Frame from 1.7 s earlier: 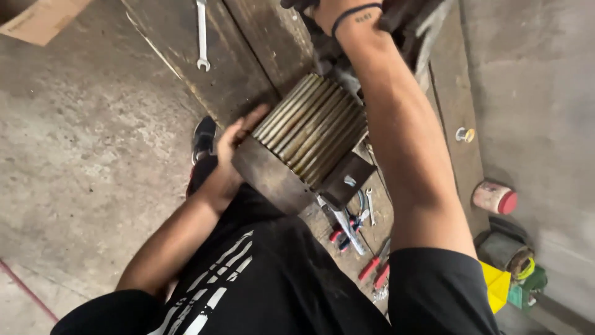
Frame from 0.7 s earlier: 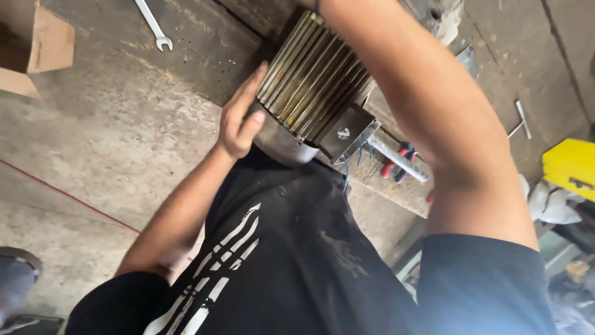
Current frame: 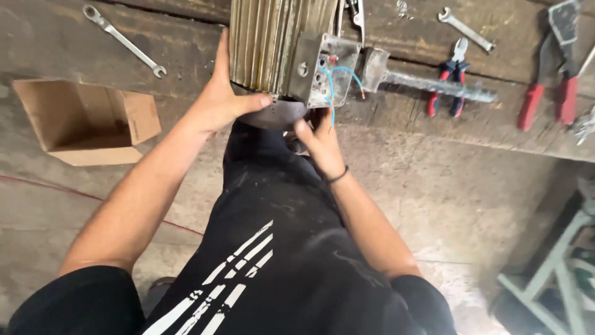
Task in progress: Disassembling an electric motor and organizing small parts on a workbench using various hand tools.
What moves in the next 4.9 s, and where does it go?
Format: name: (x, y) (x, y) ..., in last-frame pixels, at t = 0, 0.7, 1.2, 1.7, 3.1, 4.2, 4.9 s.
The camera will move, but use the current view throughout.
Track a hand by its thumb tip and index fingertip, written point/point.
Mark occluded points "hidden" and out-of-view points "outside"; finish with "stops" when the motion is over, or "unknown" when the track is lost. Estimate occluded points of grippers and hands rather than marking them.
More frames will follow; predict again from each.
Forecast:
finned electric pump motor: (279, 45) (261, 48) (283, 54) (287, 51) (283, 45) (291, 43) (264, 36)
left hand: (271, 97)/(223, 28) (272, 96)/(221, 27) (286, 66)/(309, 20) (287, 64)/(307, 26) (276, 91)/(286, 26) (274, 86)/(291, 33) (264, 129)/(282, 67)
right hand: (297, 120)/(309, 89) (296, 106)/(305, 87) (323, 147)/(358, 117) (319, 137)/(337, 112) (321, 112)/(318, 85) (291, 122)/(315, 90) (277, 127)/(308, 91)

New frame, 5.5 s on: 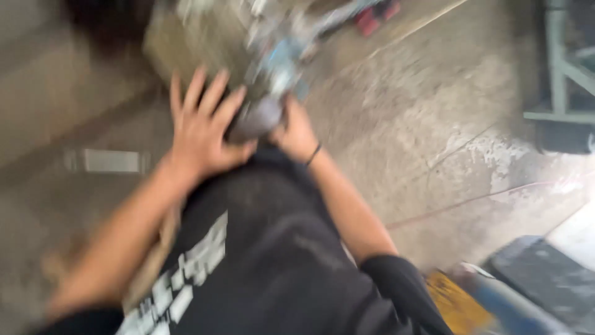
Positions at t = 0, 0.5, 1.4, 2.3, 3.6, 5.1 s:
finned electric pump motor: (214, 51) (235, 75) stops
small metal rivet: hidden hidden hidden hidden outside (492, 78)
left hand: (260, 153)/(246, 100) (406, 121)/(412, 103) outside outside outside (484, 83)/(478, 82)
right hand: (266, 139)/(279, 96) (357, 115)/(352, 92) outside outside outside (517, 71)/(503, 71)

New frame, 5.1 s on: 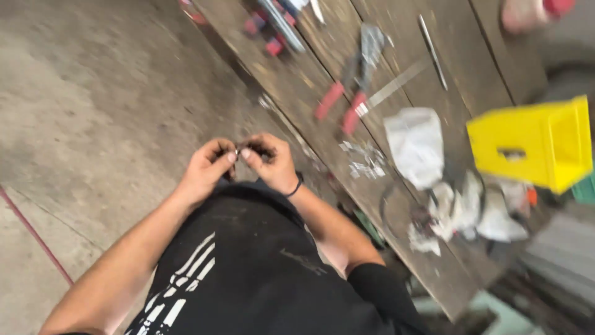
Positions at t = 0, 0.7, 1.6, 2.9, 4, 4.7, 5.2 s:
metal-handled hammer: (277, 17) (277, 17) (277, 17) (277, 17) (277, 17) outside outside
small metal rivet: (237, 152) outside outside outside hidden hidden hidden
left hand: (235, 159)/(237, 157) outside outside outside outside outside outside
right hand: (243, 154)/(242, 147) outside outside outside outside unknown

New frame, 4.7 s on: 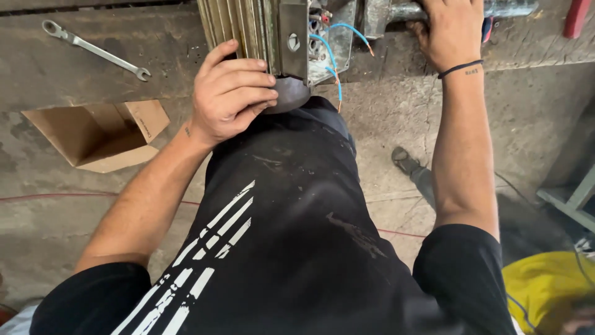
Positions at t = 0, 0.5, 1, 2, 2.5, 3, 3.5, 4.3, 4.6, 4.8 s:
finned electric pump motor: (256, 33) (242, 28) (244, 58) (240, 54) (242, 49) (241, 43) (233, 37) stops
metal-handled hammer: (423, 63) (421, 106) (304, 141) (302, 133) (305, 133) (306, 127) (308, 123) (312, 129) stops
left hand: (273, 97)/(274, 96) (264, 93)/(274, 91) (260, 93)/(259, 92) (260, 94)/(254, 96) (263, 95)/(258, 96) (268, 93)/(260, 96) (265, 93)/(262, 94) (265, 101)/(266, 92) stops

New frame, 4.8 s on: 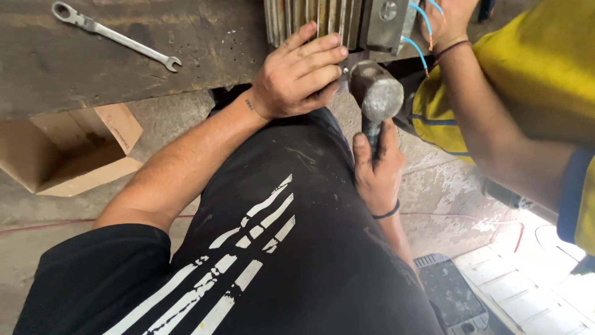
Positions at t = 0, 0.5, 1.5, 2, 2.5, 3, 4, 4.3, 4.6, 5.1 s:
finned electric pump motor: (324, 14) (326, 16) (321, 12) outside outside outside outside outside outside outside
metal-handled hammer: (376, 106) (375, 108) (371, 106) (380, 105) (390, 104) (375, 85) outside (389, 10) stops
left hand: (343, 80)/(341, 69) (341, 80)/(343, 70) (338, 84)/(340, 71) (336, 86)/(342, 72) (335, 89)/(342, 72) (336, 90)/(343, 72) (349, 74)/(347, 63) (361, 71)/(361, 68) (356, 71)/(351, 69) (358, 70)/(349, 66)
right hand: (359, 140)/(386, 116) (357, 141)/(384, 117) (356, 141)/(383, 116) (371, 132)/(380, 114) (385, 118)/(381, 105) (368, 98)/(364, 89) (394, 38)/outside outside outside outside

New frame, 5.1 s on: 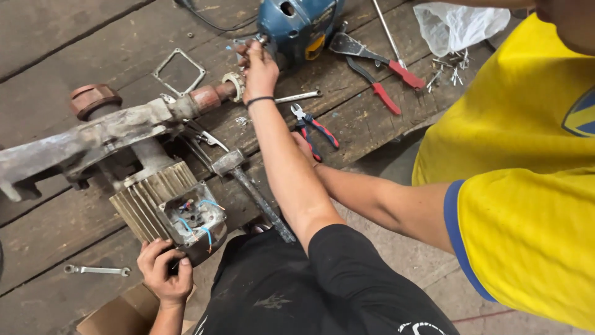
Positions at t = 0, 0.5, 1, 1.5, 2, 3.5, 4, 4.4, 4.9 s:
finned electric pump motor: (160, 207) (163, 206) (179, 192) stops
blue bench grinder motor: (297, 26) (288, 26) (287, 2) (295, 2) (290, 2) (300, 12) (303, 9) (304, 12) (300, 7)
left hand: (183, 256)/(181, 254) (178, 265)/(176, 256) (211, 81)/(202, 63) (247, 37)/(240, 32) (248, 33)/(238, 43) (245, 42)/(243, 38) (244, 44)/(246, 42) (250, 52)/(250, 53) (252, 37)/(249, 36)
right hand: (255, 42)/(247, 42) (234, 27)/(226, 30) (334, 10)/(320, 18) outside outside outside outside (354, 7)/outside outside

